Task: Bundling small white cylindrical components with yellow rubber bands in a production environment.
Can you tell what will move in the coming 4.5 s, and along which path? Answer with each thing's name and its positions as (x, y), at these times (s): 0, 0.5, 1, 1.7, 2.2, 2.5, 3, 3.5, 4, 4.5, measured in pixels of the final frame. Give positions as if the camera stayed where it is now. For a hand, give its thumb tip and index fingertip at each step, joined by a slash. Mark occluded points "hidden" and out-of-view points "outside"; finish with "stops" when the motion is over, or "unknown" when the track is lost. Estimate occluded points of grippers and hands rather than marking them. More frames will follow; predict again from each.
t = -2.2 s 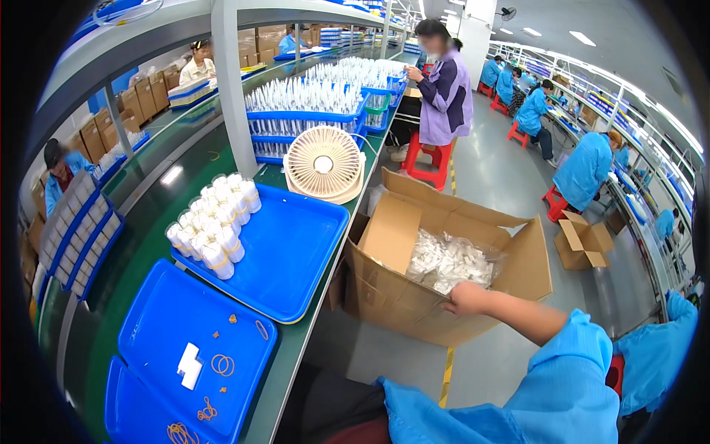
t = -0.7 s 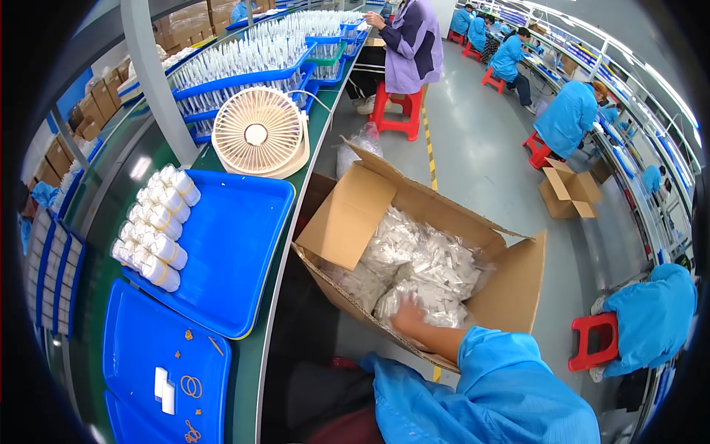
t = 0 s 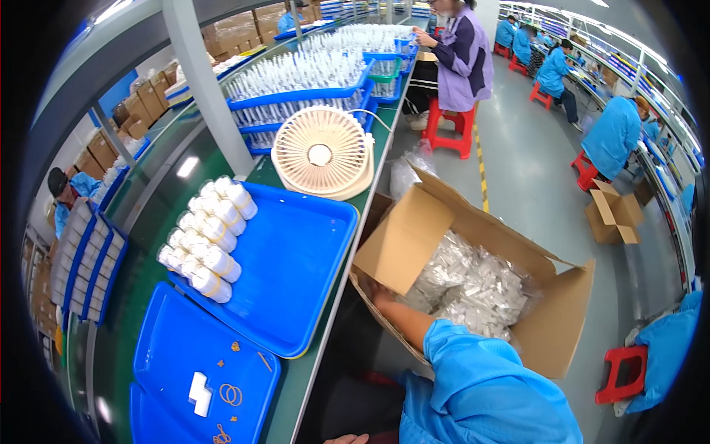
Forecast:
clear plastic bag: (413, 295) (402, 299) (431, 293) (491, 320) (527, 360) (566, 391) (542, 428) (670, 271) hidden hidden
heap of white components: hidden hidden hidden hidden (508, 371) (511, 344) (516, 355) hidden outside outside
left hand: outside/(363, 438) outside outside (506, 392)/(529, 367) (459, 350)/(459, 343) (373, 348)/(342, 308) (476, 340)/(480, 340) unknown
right hand: (369, 301)/(369, 278) (369, 307)/(371, 297) (417, 270)/(420, 283) (560, 361)/(549, 375) (588, 326)/(571, 345) (592, 260)/(572, 276) (497, 441)/(511, 434) (418, 308)/(404, 303) (362, 332)/(339, 328) (220, 321)/(214, 305)

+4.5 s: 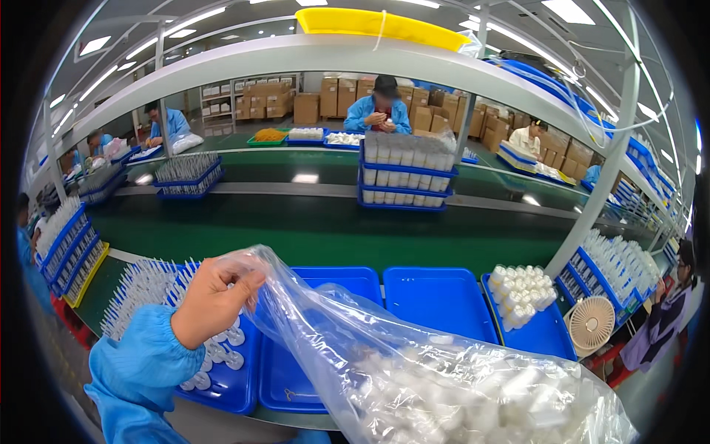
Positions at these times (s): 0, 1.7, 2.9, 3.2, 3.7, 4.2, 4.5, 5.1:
clear plastic bag: (444, 372) (424, 352) (385, 257) (420, 268) (439, 257) (450, 259) (472, 255) (505, 233)
heap of white components: (472, 405) (393, 385) (417, 308) (438, 318) (408, 324) (403, 329) (406, 330) (398, 341)
left hand: (263, 273)/(264, 289) (191, 361)/(188, 361) (211, 241)/(216, 236) (249, 274)/(262, 263) (271, 259)/(276, 254) (300, 268)/(303, 264) (324, 275)/(326, 273) (357, 293)/(353, 297)
right hand: (507, 334)/(504, 324) outside/(521, 423) (607, 83)/(610, 107) (608, 82)/(601, 83) (609, 75)/(605, 77) (604, 77)/(616, 92) (612, 79)/(622, 88) (600, 50)/(608, 59)

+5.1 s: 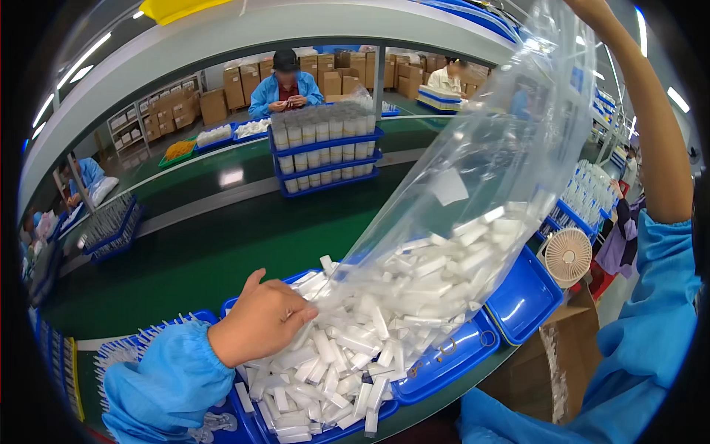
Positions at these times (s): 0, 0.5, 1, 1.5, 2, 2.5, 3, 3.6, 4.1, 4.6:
clear plastic bag: (466, 211) (462, 168) (393, 155) (400, 220) (366, 271) (352, 279) (289, 297) (204, 317) (163, 337) (152, 345)
heap of white components: (372, 327) (360, 323) (349, 331) (371, 320) (361, 325) (378, 314) (372, 319) (358, 334) stops
left hand: (310, 319)/(308, 320) (459, 35)/(429, 32) (227, 82)/(280, 83) (431, 162)/(413, 139) (275, 248)/(276, 223) (145, 279)/(161, 251) (137, 329)/(135, 292) (127, 347)/(117, 314) (102, 369)/(80, 338) unknown
right hand: outside outside (513, 118)/(513, 107) (360, 90)/(338, 87) (343, 239)/(338, 234) (352, 232)/(353, 235) (355, 232)/(360, 243) (376, 240)/(391, 224) (362, 263)/(350, 250) (380, 250)/(370, 244)

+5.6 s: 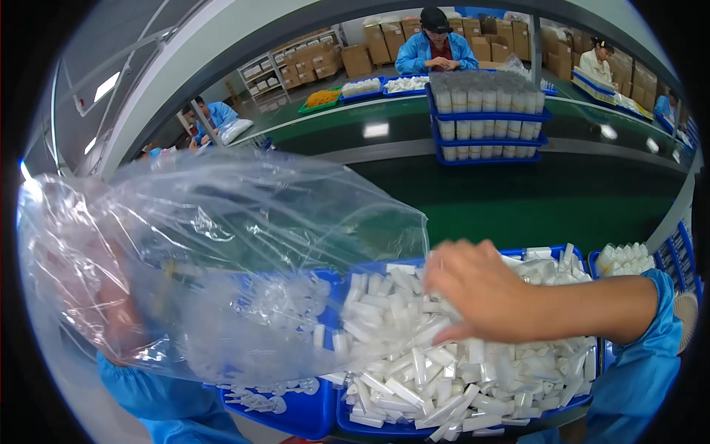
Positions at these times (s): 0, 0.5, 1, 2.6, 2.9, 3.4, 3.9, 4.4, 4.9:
clear plastic bag: (222, 266) (459, 180) (646, 180) hidden hidden hidden hidden hidden hidden
small white cylindrical component: (488, 432) (488, 432) (488, 432) (488, 432) (488, 432) (484, 421) (564, 411) (484, 441) hidden
left hand: (93, 234)/(69, 191) (421, 162)/(448, 52) (605, 298)/(592, 161) outside outside outside/(477, 440) outside/(460, 435) (448, 440)/(458, 427) outside
right hand: (444, 331)/(425, 284) (483, 191)/(395, 135) (679, 185)/(667, 156) outside/(561, 434) (624, 426)/(628, 420) (484, 441)/(483, 430) (560, 420)/(563, 419) (568, 390)/(586, 370) outside

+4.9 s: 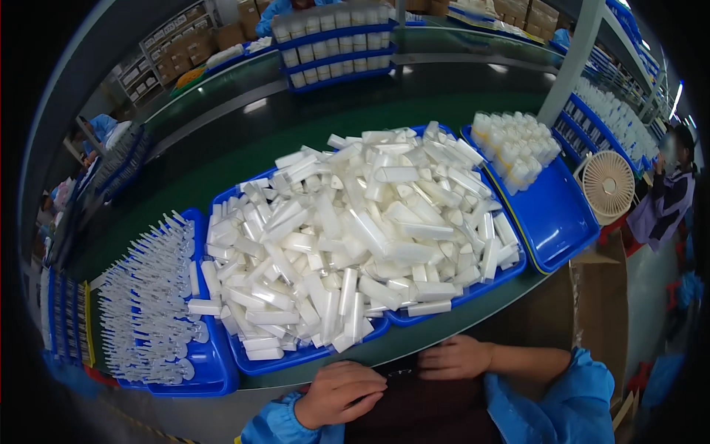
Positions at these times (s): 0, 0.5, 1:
left hand: (377, 394)/(383, 387) (377, 358)/(381, 347) (346, 404)/(351, 393)
right hand: (442, 367)/(422, 366) (372, 330)/(363, 314) (410, 355)/(409, 337)

